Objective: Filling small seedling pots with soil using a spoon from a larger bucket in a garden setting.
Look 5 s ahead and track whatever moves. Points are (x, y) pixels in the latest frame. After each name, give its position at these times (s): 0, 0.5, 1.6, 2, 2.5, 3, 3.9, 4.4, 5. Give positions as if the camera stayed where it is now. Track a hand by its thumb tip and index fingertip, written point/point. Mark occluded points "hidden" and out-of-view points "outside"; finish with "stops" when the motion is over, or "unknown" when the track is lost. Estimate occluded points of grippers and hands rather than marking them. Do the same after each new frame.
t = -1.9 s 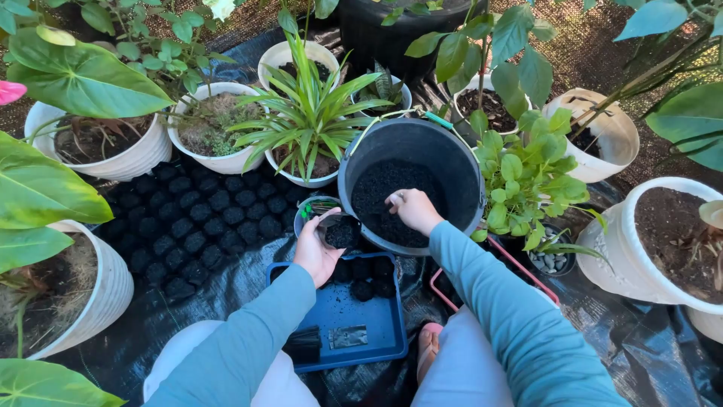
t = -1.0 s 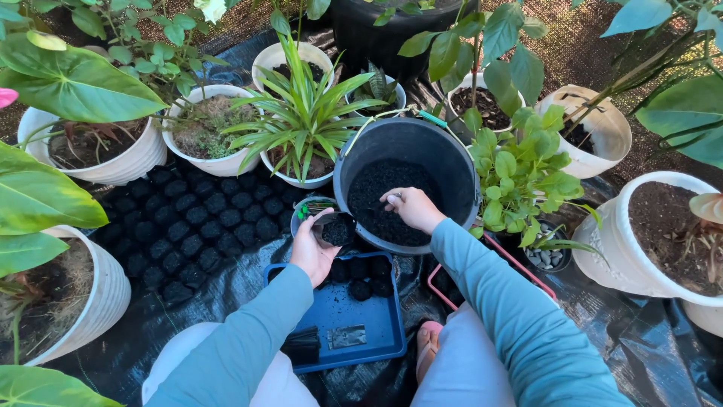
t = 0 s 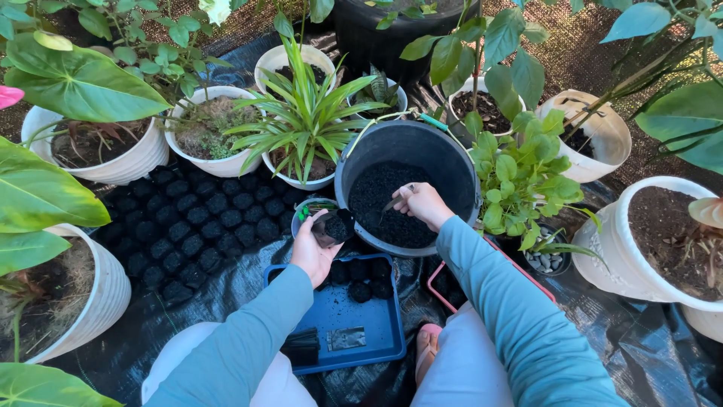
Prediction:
metal spoon: (389, 206) (391, 200) (353, 234) (356, 238) (352, 235) (354, 235) (346, 230) (379, 197) (384, 221)
left hand: (308, 215)/(326, 206) (307, 214)/(322, 206) (317, 215)/(339, 208) (320, 216)/(342, 211) (318, 215)/(337, 208) (318, 217)/(337, 211) (308, 204)/(334, 208) (298, 208)/(324, 210) (307, 207)/(333, 209)
right hand: (403, 187)/(393, 197) (417, 173)/(404, 184) (382, 246)/(366, 240) (375, 251)/(360, 244) (361, 264)/(352, 248) (373, 258)/(359, 243) (364, 261)/(352, 244) (384, 188)/(382, 188) (381, 209)/(382, 213)

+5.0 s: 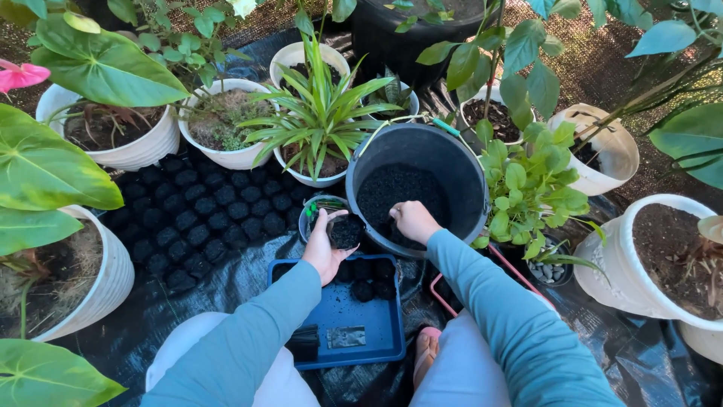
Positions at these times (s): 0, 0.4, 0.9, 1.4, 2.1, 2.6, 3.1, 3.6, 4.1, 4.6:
metal spoon: (393, 223) (404, 206) (406, 208) (402, 207) (399, 200) (365, 227) (369, 230) (365, 232) (379, 217) (394, 197)
left hand: (321, 204)/(346, 207) (322, 204)/(346, 207) (324, 205)/(347, 207) (322, 206)/(342, 207) (322, 214)/(334, 212) (328, 209)/(347, 211) (332, 211)/(353, 209) (328, 213)/(348, 208) (312, 214)/(328, 210) (310, 207)/(330, 214)
right hand: (392, 211)/(391, 215) (418, 184)/(410, 196) (419, 187)/(408, 199) (428, 182)/(415, 193) (436, 169)/(418, 182) (389, 257)/(375, 242) (390, 263)/(375, 249) (391, 271)/(373, 253) (419, 238)/(396, 214) (399, 191)/(395, 190)

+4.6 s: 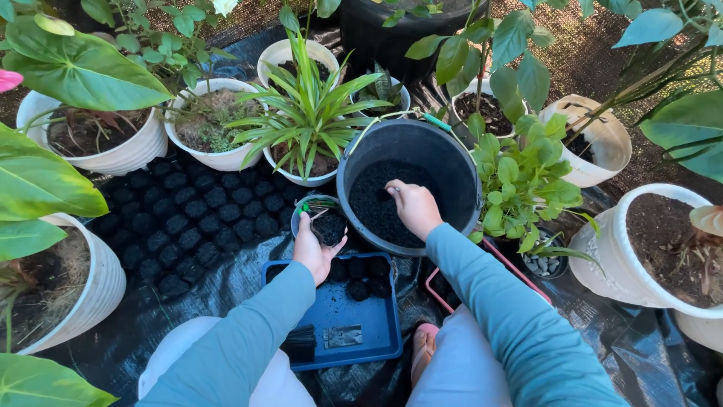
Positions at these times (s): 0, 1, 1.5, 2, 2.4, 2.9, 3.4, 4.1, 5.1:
metal spoon: (387, 194) (397, 207) (400, 205) (400, 204) (399, 196) (396, 204) (400, 194) (365, 214) (361, 233)
left hand: (302, 207)/(323, 213) (313, 206)/(330, 213) (312, 206)/(328, 213) (314, 208)/(331, 207) (314, 210)/(330, 208) (312, 208)/(329, 207) (308, 209)/(323, 206) (314, 211)/(331, 209) (322, 211)/(348, 214)
right hand: (392, 189)/(388, 187) (405, 189)/(398, 200) (413, 183)/(405, 195) (424, 174)/(413, 187) (412, 182)/(403, 189) (415, 182)/(404, 193) (432, 164)/(416, 177) (382, 210)/(372, 209) (390, 242)/(375, 234)

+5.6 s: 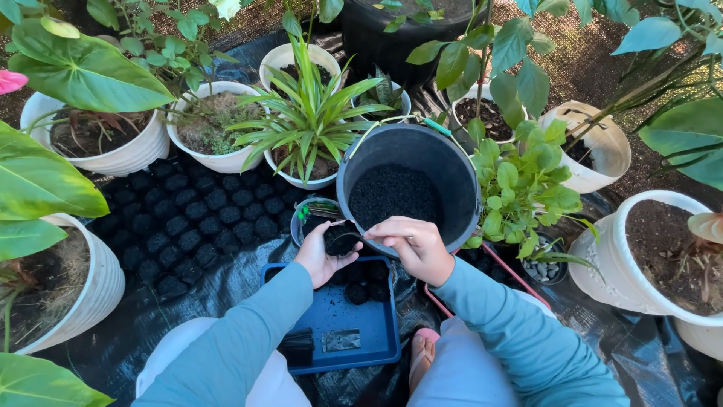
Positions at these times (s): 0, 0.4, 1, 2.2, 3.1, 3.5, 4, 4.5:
small black seedling pot: (341, 240) (341, 238) (342, 236) (336, 231) (339, 233) (338, 231) (335, 229) (333, 228)
metal spoon: (360, 235) (363, 226) (369, 221) (393, 211) (400, 207) (397, 209) (395, 207) (400, 200)
left hand: (330, 219)/(350, 219) (330, 219)/(351, 221) (327, 220)/(342, 224) (315, 218)/(334, 210) (320, 218)/(339, 209) (316, 217)/(335, 210) (314, 216)/(332, 208) (311, 216)/(326, 210)
right hand: (385, 240)/(370, 235) (397, 211)/(384, 213) (401, 204)/(386, 203) (393, 205)/(394, 208) (412, 183)/(404, 197) (409, 188)/(401, 200) (411, 187)/(401, 198) (429, 175)/(414, 187)

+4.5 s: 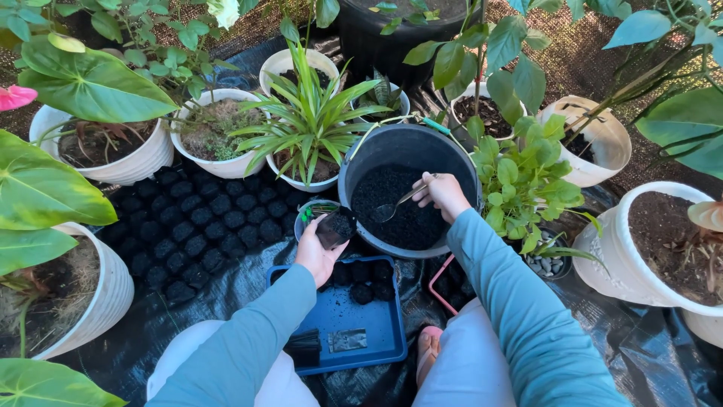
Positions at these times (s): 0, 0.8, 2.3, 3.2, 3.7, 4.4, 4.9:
small black seedling pot: (336, 228) (344, 229) (361, 230) (356, 240) (353, 241) (351, 237) (352, 233)
metal spoon: (401, 200) (370, 218) (385, 213) (382, 245) (380, 243) (391, 213) (391, 216)
left hand: (314, 217)/(328, 211) (322, 219)/(339, 214) (344, 211)/(363, 216) (342, 217)/(360, 224) (335, 218)/(355, 215) (332, 222)/(350, 217) (328, 219)/(348, 212)
right hand: (429, 175)/(414, 186) (391, 215)/(383, 215) (435, 195)/(425, 198) (396, 249)/(388, 242) (400, 251)/(387, 242) (424, 186)/(410, 182) (413, 195)/(407, 191)

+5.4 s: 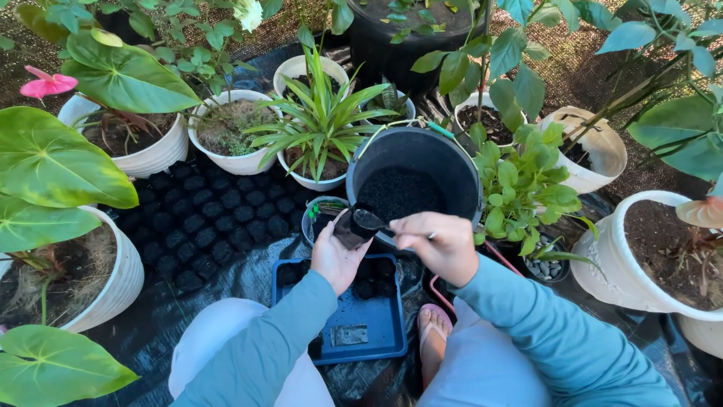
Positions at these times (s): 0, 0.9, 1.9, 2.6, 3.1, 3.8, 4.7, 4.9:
small black seedling pot: (356, 227) (356, 229) (366, 246) (355, 232) (351, 231) (353, 230) (346, 232) (345, 232)
metal spoon: (385, 227) (393, 218) (399, 219) (387, 221) (363, 254) (390, 221) (417, 174) hidden
left hand: (330, 219)/(348, 206) (330, 218)/(348, 205) (353, 225)/(371, 227) (334, 219)/(351, 217) (325, 221)/(343, 209) (326, 219)/(346, 209) (323, 221)/(338, 222) (321, 219)/(334, 221)
right hand: (394, 243)/(397, 236) (420, 208)/(408, 194) (422, 194)/(407, 190) (415, 206)/(409, 212) (380, 274)/(359, 261) (421, 210)/(408, 195) (459, 151)/(443, 147) (414, 165)/(409, 166)

